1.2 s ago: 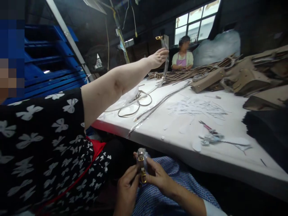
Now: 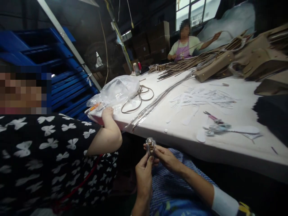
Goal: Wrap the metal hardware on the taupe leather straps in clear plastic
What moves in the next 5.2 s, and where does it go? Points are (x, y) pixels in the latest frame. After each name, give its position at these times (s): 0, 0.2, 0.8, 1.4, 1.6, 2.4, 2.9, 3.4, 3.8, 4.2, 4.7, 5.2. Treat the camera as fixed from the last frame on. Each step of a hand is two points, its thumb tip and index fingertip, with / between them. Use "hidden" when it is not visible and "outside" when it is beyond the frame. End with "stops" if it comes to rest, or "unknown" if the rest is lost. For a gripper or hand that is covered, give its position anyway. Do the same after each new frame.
coiled plastic-wrapped strap with gold clasps: (151, 148) (151, 147) (149, 145) (151, 146) (150, 146) (150, 142) (150, 141) (154, 132) (163, 126) (164, 122) (161, 118) (157, 116)
left hand: (153, 156)/(151, 149) (153, 155)/(152, 148) (150, 154)/(149, 148) (152, 154)/(150, 147) (151, 155)/(148, 148) (152, 151)/(149, 145) (154, 150)/(153, 141) (157, 141)/(157, 133) (165, 134)/(166, 127) (166, 130)/(167, 123) (163, 124)/(161, 119) (157, 120)/(157, 117)
right hand: (155, 149)/(146, 146) (155, 150)/(148, 146) (155, 151)/(151, 149) (156, 155)/(151, 151) (156, 158)/(148, 154) (154, 147)/(151, 147) (155, 152)/(151, 141) (161, 144)/(155, 133) (169, 139)/(161, 131) (171, 137)/(162, 127) (191, 118)/(187, 119) (188, 116)/(187, 116)

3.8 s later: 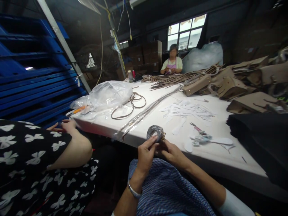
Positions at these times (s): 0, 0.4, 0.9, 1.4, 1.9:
coiled plastic-wrapped strap with gold clasps: (155, 134) (156, 131) (153, 126) (149, 124) (158, 126)
left hand: (157, 143)/(158, 136) (158, 139)/(159, 132) (155, 132)/(154, 127) (150, 128)/(150, 126) (159, 129)/(159, 125)
right hand: (160, 149)/(154, 139) (163, 147)/(154, 136) (180, 128)/(177, 129) (178, 126)/(177, 126) (160, 129)/(158, 131)

